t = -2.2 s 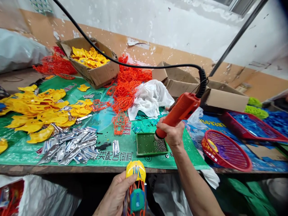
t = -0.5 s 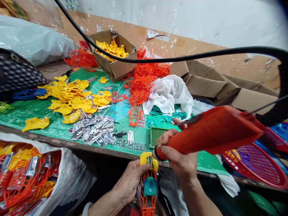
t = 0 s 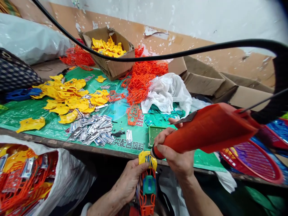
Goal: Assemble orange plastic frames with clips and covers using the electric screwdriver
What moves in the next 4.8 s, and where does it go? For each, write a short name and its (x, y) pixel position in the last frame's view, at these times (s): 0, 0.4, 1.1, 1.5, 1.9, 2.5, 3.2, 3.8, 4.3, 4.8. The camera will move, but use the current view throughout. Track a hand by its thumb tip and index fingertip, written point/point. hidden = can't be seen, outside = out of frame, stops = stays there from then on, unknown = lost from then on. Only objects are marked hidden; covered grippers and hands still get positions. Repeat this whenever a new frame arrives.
orange electric screwdriver: (205, 130) (199, 128) (204, 127) (206, 128) (205, 128) (206, 127) (208, 130) (209, 130) (234, 124) (234, 128)
orange toy car frame with yellow hood and teal cover: (148, 182) (148, 182) (148, 182) (148, 181) (148, 181) (148, 182) (148, 182) (148, 182) (137, 174) (138, 173)
left hand: (153, 163)/(154, 166) (154, 164)/(154, 168) (152, 162)/(154, 166) (153, 163)/(153, 168) (153, 163)/(153, 167) (154, 163)/(154, 166) (154, 163)/(154, 167) (154, 163)/(154, 166) (138, 155)/(142, 151) (138, 151)/(146, 152)
right hand: (157, 144)/(162, 141) (156, 144)/(161, 141) (158, 143)/(163, 138) (157, 143)/(162, 141) (157, 144)/(163, 141) (156, 143)/(162, 142) (158, 144)/(163, 142) (160, 144)/(164, 141) (176, 137)/(184, 128) (171, 144)/(183, 118)

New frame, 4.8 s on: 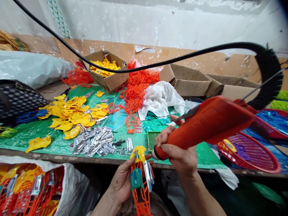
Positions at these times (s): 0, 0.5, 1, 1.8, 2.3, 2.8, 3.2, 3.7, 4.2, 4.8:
orange electric screwdriver: (206, 124) (207, 124) (213, 129) (215, 130) (210, 131) (219, 128) (206, 130) (194, 131) (191, 131) (180, 133)
orange toy car frame with yellow hood and teal cover: (140, 179) (141, 179) (141, 180) (142, 182) (143, 182) (151, 187) (152, 189) stops
left hand: (138, 157)/(146, 157) (140, 159)/(145, 159) (140, 160)/(145, 159) (142, 161)/(145, 160) (141, 161)/(146, 158) (151, 168)/(155, 168) (153, 169)/(157, 169) (152, 169)/(155, 171) stops
right hand: (161, 145)/(169, 121) (159, 147)/(170, 120) (161, 150)/(165, 142) (161, 154)/(166, 148) (161, 153)/(166, 148) (167, 149)/(173, 133) (158, 150)/(161, 147) (153, 151)/(157, 143) (152, 151)/(155, 148) (148, 150)/(152, 151)

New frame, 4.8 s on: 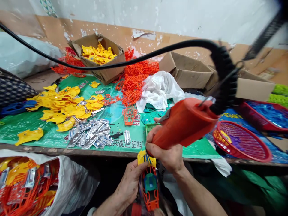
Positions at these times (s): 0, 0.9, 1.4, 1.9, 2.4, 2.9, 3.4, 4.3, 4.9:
orange electric screwdriver: (182, 125) (197, 108) (195, 110) (195, 109) (226, 111) (217, 130) (213, 129) (213, 138) (217, 110)
right hand: (147, 142)/(152, 143) (171, 118)/(175, 118) (170, 120)/(174, 119) (170, 121)/(173, 120) (178, 128)/(184, 122) (167, 147)/(176, 133) (166, 146)/(175, 129) (163, 149)/(169, 142) (179, 120)/(183, 119)

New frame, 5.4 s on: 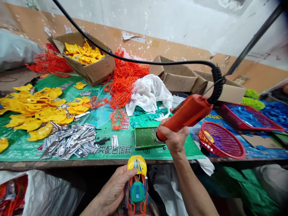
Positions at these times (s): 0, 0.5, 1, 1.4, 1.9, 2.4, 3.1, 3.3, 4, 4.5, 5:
orange electric screwdriver: (184, 116) (184, 116) (185, 116) (186, 115) (190, 114) (156, 130) (145, 132) (138, 134) hidden (181, 109) (172, 102)
orange toy car frame with yellow hood and teal cover: (137, 188) (137, 188) (138, 185) (135, 181) (136, 181) (134, 181) (134, 181) (134, 182) (133, 181) (132, 181) (128, 179)
left hand: (140, 168)/(144, 169) (140, 167)/(145, 168) (139, 166)/(142, 168) (133, 165)/(135, 166) (135, 165)/(134, 165) (133, 166)/(128, 172) (133, 166)/(132, 171) (133, 165)/(132, 170) (132, 166)/(131, 170) (132, 166)/(133, 164) (127, 162)/(128, 162)
right hand: (160, 126)/(163, 125) (160, 125)/(163, 125) (160, 126)/(163, 125) (160, 125)/(164, 124) (155, 132)/(163, 117) (134, 152)/(140, 137) (132, 151)/(136, 147) (130, 150)/(133, 147) (124, 151)/(128, 148) (150, 131)/(155, 125) (150, 120)/(155, 117)

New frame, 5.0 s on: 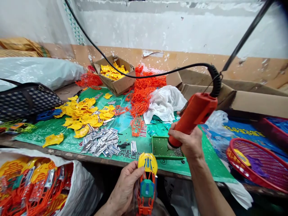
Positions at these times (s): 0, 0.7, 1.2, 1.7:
orange electric screwdriver: (192, 117) (198, 97) (216, 77) (216, 77)
orange toy car frame with yellow hood and teal cover: (147, 184) (148, 176) (157, 159) (165, 145)
left hand: (147, 167)/(147, 167) (148, 161)/(147, 159) unknown
right hand: (169, 130)/(174, 127) (167, 128)/(170, 124) (166, 136)/(166, 131) (186, 147)/(182, 144)

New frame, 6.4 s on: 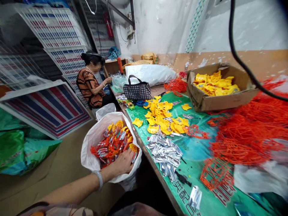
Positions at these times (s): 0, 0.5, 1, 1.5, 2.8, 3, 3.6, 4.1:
bare orange plastic frame: (217, 174) (217, 174) (217, 174) (213, 158) (212, 202) (213, 204) (215, 205) (212, 203)
teal plastic cover: hidden (246, 210) (246, 210) (246, 208) (235, 214) outside outside outside

